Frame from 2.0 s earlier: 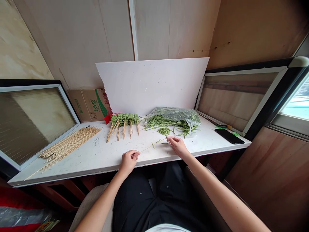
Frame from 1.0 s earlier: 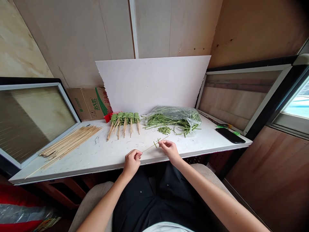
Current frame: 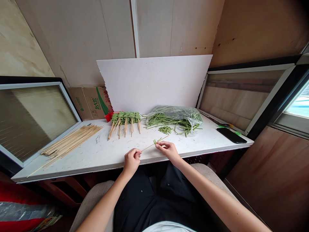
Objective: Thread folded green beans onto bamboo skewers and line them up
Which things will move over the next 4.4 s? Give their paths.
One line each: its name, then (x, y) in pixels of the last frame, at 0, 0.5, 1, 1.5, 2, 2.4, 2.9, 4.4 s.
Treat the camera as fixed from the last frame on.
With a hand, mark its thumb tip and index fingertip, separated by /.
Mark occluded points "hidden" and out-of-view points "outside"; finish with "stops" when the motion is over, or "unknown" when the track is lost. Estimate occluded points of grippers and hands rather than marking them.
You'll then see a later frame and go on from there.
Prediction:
short green bean piece: (165, 142) (165, 142) (165, 141) (169, 136) stops
right hand: (156, 145)/(156, 145) (163, 143)/(160, 138) (166, 140)/(166, 142) (170, 135)/(168, 136) (169, 137)/(166, 139) stops

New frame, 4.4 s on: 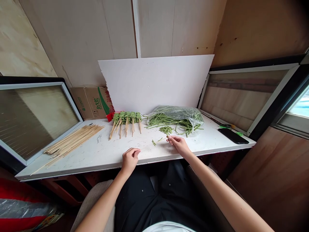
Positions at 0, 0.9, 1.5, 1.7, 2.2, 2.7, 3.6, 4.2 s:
short green bean piece: (168, 137) (166, 138) (159, 144) (159, 144) (151, 139) (151, 139) (152, 142) (153, 142)
right hand: (169, 137)/(167, 139) (167, 138)/(165, 141) (159, 143)/(159, 147) (158, 144)/(159, 147) (166, 140)/(162, 138) (164, 138)/(162, 140) (167, 137)/(167, 139) (167, 137)/(166, 138)

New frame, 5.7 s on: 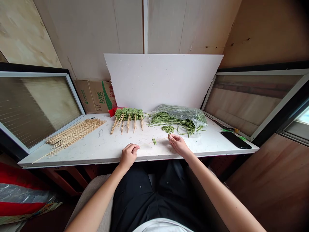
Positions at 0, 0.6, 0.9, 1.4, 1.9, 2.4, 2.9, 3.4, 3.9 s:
bamboo skewer with green bean pieces: (154, 141) (154, 140) (153, 140) (154, 141) (153, 141) (156, 141) (157, 141) (149, 135) (145, 138)
short green bean piece: (154, 141) (154, 140) (153, 140) (154, 141) (153, 141) (156, 141) (157, 141) (150, 134) (146, 138)
short green bean piece: (155, 141) (155, 140) (154, 140) (155, 141) (154, 141) (157, 140) (158, 140) (151, 134) (146, 137)
short green bean piece: (169, 135) (169, 136) (169, 136) (169, 137) (167, 136) (161, 138) (159, 140) (152, 134) (147, 137)
left hand: (137, 146)/(139, 148) (137, 146)/(139, 148) (137, 146)/(139, 148) (137, 147)/(140, 149) (136, 147)/(139, 150) (138, 147)/(141, 150) (139, 147)/(142, 150) (135, 145)/(136, 146) (130, 144)/(132, 145)
right hand: (170, 136)/(170, 139) (171, 135)/(169, 137) (170, 136)/(169, 137) (169, 136)/(169, 139) (167, 137)/(166, 139) (162, 138)/(163, 143) (159, 140)/(159, 141) (166, 134)/(169, 130) (170, 124)/(173, 123)

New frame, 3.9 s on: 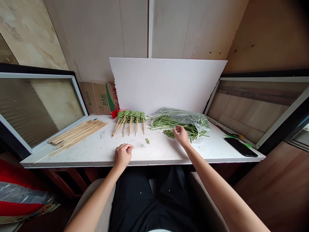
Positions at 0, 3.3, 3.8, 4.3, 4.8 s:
right hand: (172, 128)/(175, 127) (184, 135)/(183, 134) (173, 129)/(172, 129) unknown

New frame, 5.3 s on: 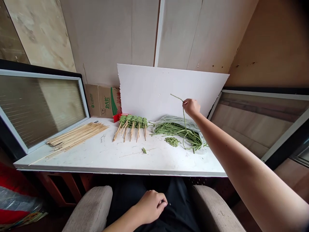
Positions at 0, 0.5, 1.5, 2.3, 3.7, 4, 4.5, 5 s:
long green bean: (184, 116) (179, 90) (135, 137) (124, 152) (116, 163) (115, 161) (120, 160) (120, 160)
left hand: (166, 204)/(169, 207) (162, 200)/(164, 203) (110, 141)/(113, 140) (144, 147)/(145, 145) (153, 158)/(156, 160) (153, 159)/(156, 162) (152, 161)/(156, 165) (155, 161)/(156, 163)
right hand: (184, 104)/(183, 104) (188, 77)/(187, 79) (157, 129)/(157, 132) (154, 156)/(152, 154) (159, 163)/(154, 160) (158, 162)/(155, 162) stops

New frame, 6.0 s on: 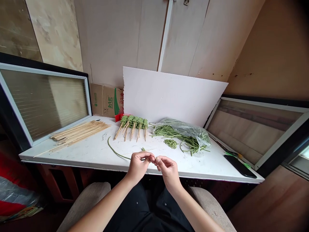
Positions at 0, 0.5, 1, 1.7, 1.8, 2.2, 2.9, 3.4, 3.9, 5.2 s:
long green bean: (123, 157) (121, 158) (120, 157) (121, 158) (121, 157) (123, 157) (129, 158) (130, 158) (127, 161) (127, 159)
left hand: (155, 156)/(155, 160) (148, 148)/(150, 148) (149, 148)/(149, 148) (154, 155)/(151, 152) (155, 156)/(153, 155) (154, 156)/(156, 156) (156, 160)/(153, 166) (156, 157)/(155, 158) (151, 158)/(154, 164) (155, 159)/(153, 154)
right hand: (157, 158)/(155, 161) (172, 146)/(172, 146) unknown

